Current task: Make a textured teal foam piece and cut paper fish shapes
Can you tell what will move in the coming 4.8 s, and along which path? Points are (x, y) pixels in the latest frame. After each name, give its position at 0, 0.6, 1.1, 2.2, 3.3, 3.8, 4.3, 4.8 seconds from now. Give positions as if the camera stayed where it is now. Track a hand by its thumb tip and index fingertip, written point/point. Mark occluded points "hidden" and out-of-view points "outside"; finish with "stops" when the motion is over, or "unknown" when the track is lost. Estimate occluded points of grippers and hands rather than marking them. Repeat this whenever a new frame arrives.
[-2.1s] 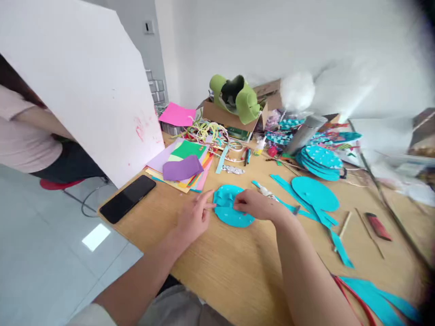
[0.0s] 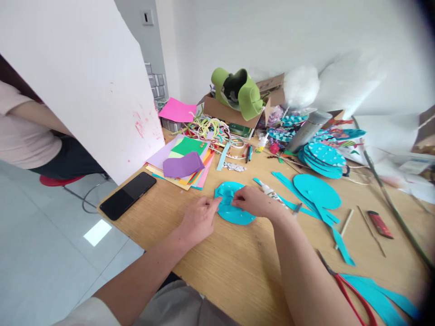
teal foam strip: (230, 202) (231, 203) (235, 204) (241, 207) stops
left hand: (208, 215)/(223, 199) (223, 214)/(225, 197) (230, 211)/(236, 191) (229, 206)/(235, 194) (230, 208)/(237, 196) stops
right hand: (233, 203)/(235, 209) (232, 201)/(228, 202) (237, 196)/(234, 198) (251, 217)/(258, 223) (252, 218)/(259, 222) (250, 218)/(258, 221) stops

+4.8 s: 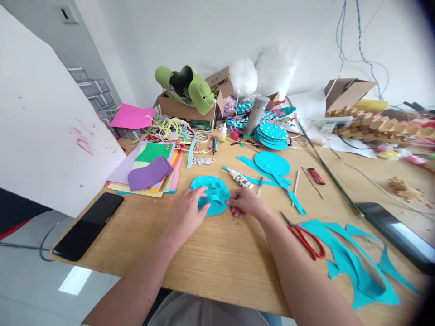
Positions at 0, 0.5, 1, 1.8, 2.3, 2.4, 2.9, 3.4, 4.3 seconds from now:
left hand: (206, 204)/(208, 189) (187, 218)/(199, 202) (189, 220)/(202, 204) (189, 220)/(199, 203) (188, 219)/(198, 203) (189, 219)/(197, 202) (192, 218)/(202, 201) (196, 217)/(202, 201) (199, 210)/(200, 207)
right hand: (223, 204)/(232, 205) (223, 204)/(232, 204) (222, 204)/(232, 204) (213, 203)/(210, 192) (213, 210)/(212, 197) (213, 210)/(211, 198) (212, 212)/(210, 201) (216, 209)/(216, 194) (215, 207)/(203, 201)

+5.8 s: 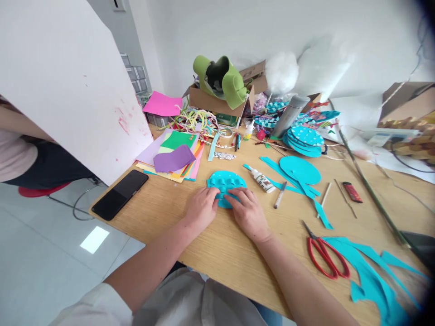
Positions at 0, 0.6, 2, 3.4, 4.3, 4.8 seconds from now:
right hand: (231, 202)/(224, 198) (230, 203)/(223, 201) (228, 204)/(220, 202) (228, 205)/(220, 201) (239, 205)/(236, 201) (233, 208)/(236, 204)

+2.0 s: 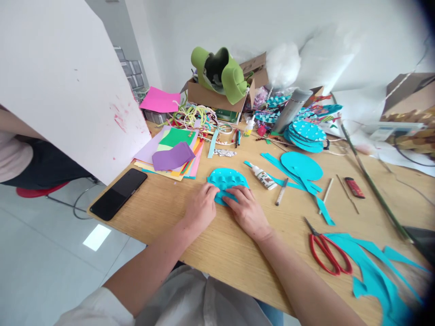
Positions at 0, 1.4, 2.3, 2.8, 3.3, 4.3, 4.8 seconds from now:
left hand: (209, 199)/(220, 194) (216, 203)/(224, 199) (218, 204)/(224, 198) stops
right hand: (229, 202)/(221, 200) (229, 203)/(221, 199) (240, 203)/(237, 199) (234, 206)/(237, 202) (231, 208)/(237, 203) stops

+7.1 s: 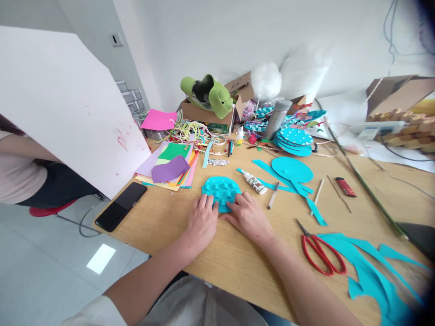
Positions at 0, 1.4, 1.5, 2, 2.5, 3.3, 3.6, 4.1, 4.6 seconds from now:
left hand: (216, 210)/(218, 204) (228, 221)/(231, 204) stops
right hand: (221, 215)/(229, 212) (239, 198)/(244, 206) (239, 198)/(243, 206) (239, 199)/(243, 204) (238, 199)/(243, 205) (238, 198)/(243, 206) (237, 200)/(243, 205) (242, 195)/(244, 204) (237, 200)/(244, 204)

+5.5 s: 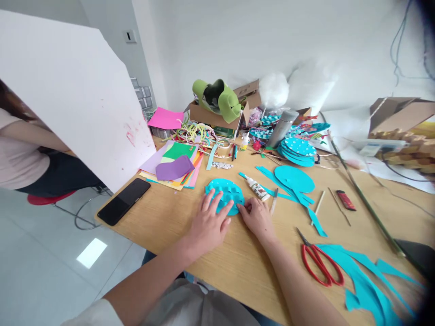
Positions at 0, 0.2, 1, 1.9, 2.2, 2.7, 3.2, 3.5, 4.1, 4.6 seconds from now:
textured teal foam disc: (225, 197) (225, 197) (225, 197) (225, 197) (226, 198) (227, 208) stops
left hand: (226, 217)/(229, 202) (208, 207)/(211, 194) (222, 216)/(223, 207) (211, 204)/(206, 189) (210, 203)/(207, 189) (207, 187)/(205, 181) (201, 194)/(199, 192) (205, 177)/(204, 176) (212, 178)/(208, 171) (212, 180)/(210, 170)
right hand: (239, 204)/(245, 210) (239, 204)/(245, 209) (240, 204)/(245, 209) (247, 198)/(244, 206) (248, 196)/(244, 208) (260, 194)/(251, 200) (262, 193)/(252, 192) (265, 193)/(251, 199) (298, 189)/(292, 189) (265, 189)/(266, 188)

